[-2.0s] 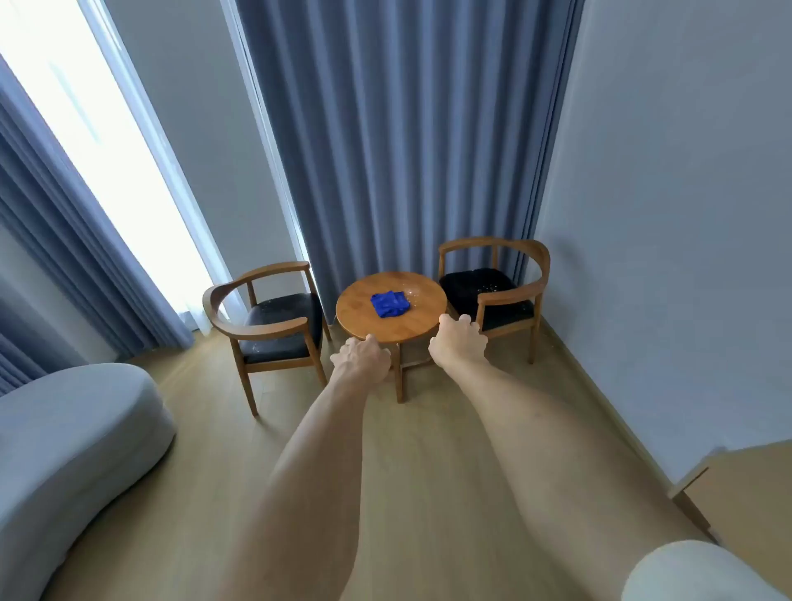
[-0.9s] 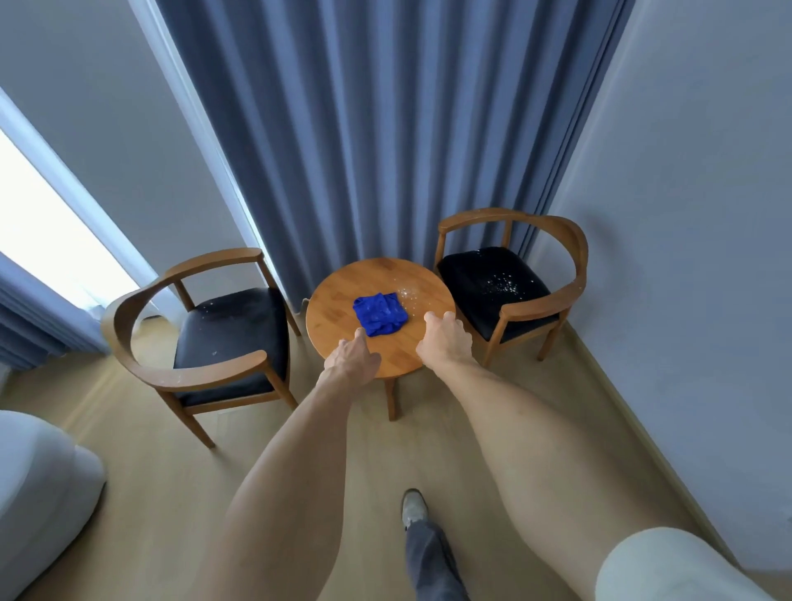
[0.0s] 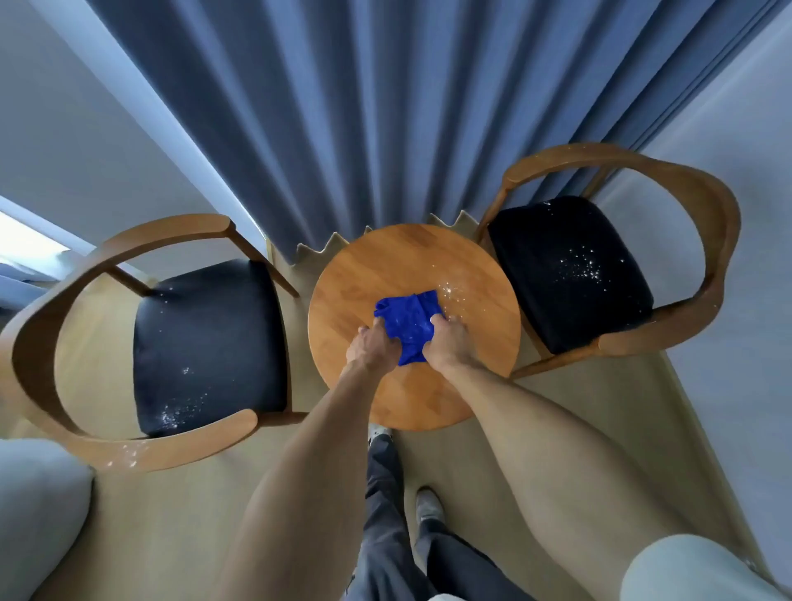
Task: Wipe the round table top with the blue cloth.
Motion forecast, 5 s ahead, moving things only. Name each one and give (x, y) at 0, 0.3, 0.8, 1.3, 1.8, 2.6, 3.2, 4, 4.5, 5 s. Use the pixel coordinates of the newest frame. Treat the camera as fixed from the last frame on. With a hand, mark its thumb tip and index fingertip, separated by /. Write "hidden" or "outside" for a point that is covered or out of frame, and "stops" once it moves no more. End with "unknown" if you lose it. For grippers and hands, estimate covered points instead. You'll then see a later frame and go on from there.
blue cloth: (408, 325) (406, 331) (418, 348) (437, 264) (447, 290) (493, 300) (393, 254) (364, 278) (482, 294) (510, 358)
left hand: (389, 339)/(380, 324) (369, 296)/(366, 291) (376, 279)/(363, 263) (375, 279)/(361, 268) (377, 280)/(362, 271) (411, 273)/(393, 259) (311, 293)/(296, 291) (313, 299)/(300, 293) (406, 287)/(394, 274) (442, 332)/(434, 315)
right hand: (434, 344)/(433, 327) (414, 291)/(412, 276) (393, 326)/(404, 305) (422, 241)/(431, 229) (436, 265)/(451, 255) (484, 266)/(499, 263) (366, 233)/(369, 231) (343, 261)/(341, 251) (467, 270)/(473, 260) (503, 333)/(515, 325)

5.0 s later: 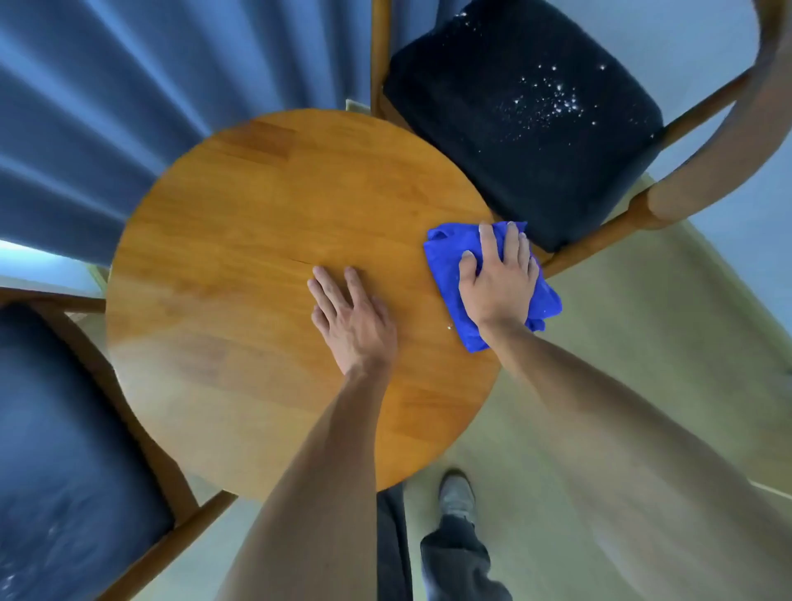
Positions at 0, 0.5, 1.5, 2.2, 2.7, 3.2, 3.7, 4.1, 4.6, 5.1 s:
blue cloth: (490, 284) (468, 352) (362, 369) (438, 211) (467, 259) (466, 367) (350, 436) (236, 419) (199, 306) (322, 213)
left hand: (370, 300)/(346, 275) (310, 415)/(267, 393) (395, 369)/(368, 326) (473, 209)/(441, 177) (505, 268)/(476, 229) (506, 402)/(489, 341) (368, 450)/(333, 412) (244, 415)/(209, 391) (203, 295)/(165, 283) (341, 206)/(303, 193)
right hand: (473, 257)/(487, 233) (437, 338)/(450, 306) (460, 278)/(462, 246) (543, 259)/(538, 256) (539, 297)/(535, 297) (566, 367)/(563, 362) (464, 357)/(486, 328) (310, 356)/(307, 319) (365, 224)/(363, 200) (463, 164)/(467, 139)

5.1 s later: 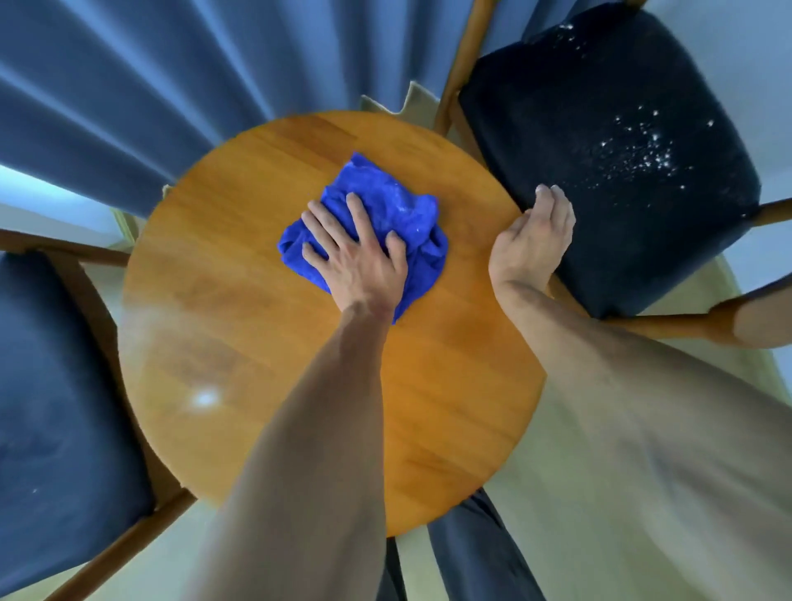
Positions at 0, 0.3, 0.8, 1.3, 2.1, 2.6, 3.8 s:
blue cloth: (365, 238) (408, 237) (251, 271) (134, 377) (297, 527) (476, 487) (508, 256)
left hand: (387, 236)/(348, 210) (355, 240)/(335, 203) (122, 419)/(90, 398) (72, 484)/(56, 460) (215, 490)/(199, 466) (350, 470)/(325, 433) (363, 249)/(346, 232)
right hand: (533, 221)/(543, 191) (461, 205)/(478, 180) (223, 274)/(264, 221) (104, 403)/(129, 334) (286, 542)/(304, 487) (493, 496)/(515, 469) (544, 223)/(544, 237)

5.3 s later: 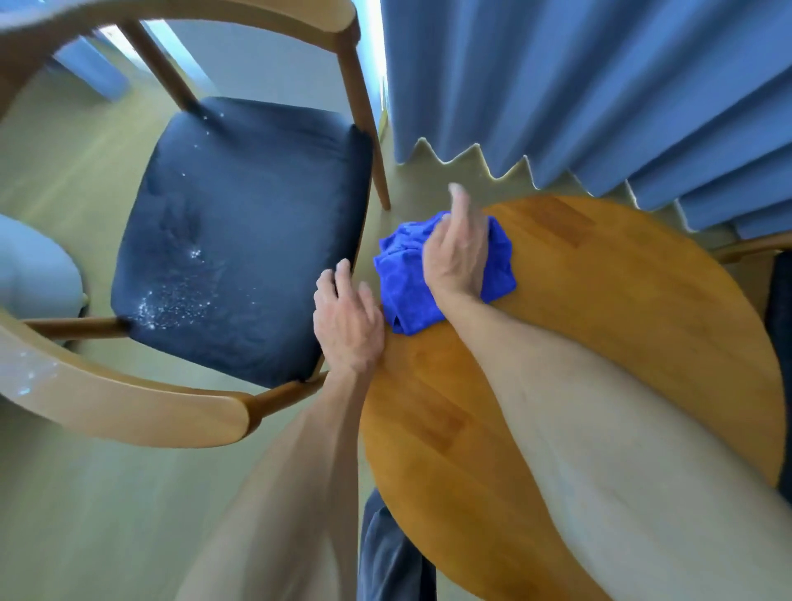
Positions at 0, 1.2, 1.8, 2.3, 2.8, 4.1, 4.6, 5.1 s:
blue cloth: (443, 270) (383, 345) (424, 541) (467, 582) (476, 570) (758, 476) (753, 331) (719, 291)
left hand: (358, 284)/(342, 263) (382, 363)/(341, 346) (432, 549)/(408, 552) (400, 545)/(392, 515) (458, 478)/(449, 433) (607, 389)/(591, 358) (652, 304)/(640, 273) (514, 273)/(501, 248)
right hand: (451, 220)/(453, 190) (511, 363)/(528, 331) (571, 548)/(587, 514) (499, 579)/(519, 534) (461, 593)/(463, 540) (788, 471)/outside (774, 305)/(783, 319) (717, 268)/(726, 272)

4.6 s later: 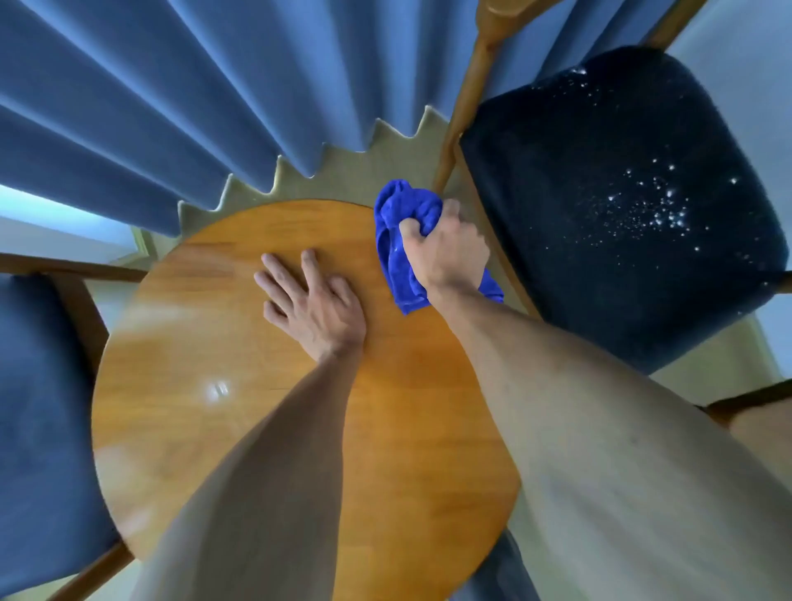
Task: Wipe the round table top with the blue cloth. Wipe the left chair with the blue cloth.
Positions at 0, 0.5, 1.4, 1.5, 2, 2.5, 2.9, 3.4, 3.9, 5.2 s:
blue cloth: (427, 248) (364, 238) (9, 578) outside outside outside outside outside outside outside
left hand: (327, 283)/(308, 259) (188, 341)/(170, 322) outside outside outside outside outside outside outside outside
right hand: (419, 218)/(445, 220) (339, 224)/(362, 216) (21, 571)/(27, 534) outside outside outside outside outside outside outside

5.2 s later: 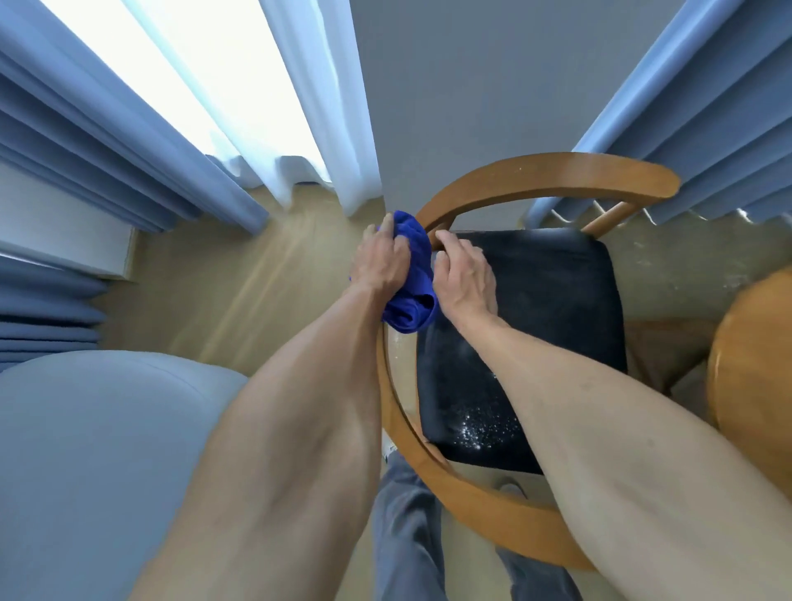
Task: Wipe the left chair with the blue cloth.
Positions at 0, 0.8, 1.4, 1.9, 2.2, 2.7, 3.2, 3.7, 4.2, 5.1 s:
blue cloth: (410, 273) (433, 220) (492, 188) (637, 183) (637, 190) (623, 193) (442, 214) (434, 225) (438, 230) (391, 305)
left hand: (393, 239)/(382, 215) (367, 227)/(370, 249) (419, 185)/(416, 207) (534, 173)/(525, 154) (531, 174)/(523, 156) (390, 207)/(385, 217) (343, 234)/(344, 232) (401, 222)/(413, 231) (440, 208)/(424, 227) (355, 311)/(360, 318)
right hand: (445, 250)/(442, 234) (419, 221)/(425, 205) (483, 176)/(494, 161) (642, 167)/(650, 160) (656, 169)/(660, 162) (617, 141)/(618, 151) (383, 192)/(384, 202) (421, 190)/(408, 192) (507, 214)/(505, 182) (481, 323)/(482, 309)

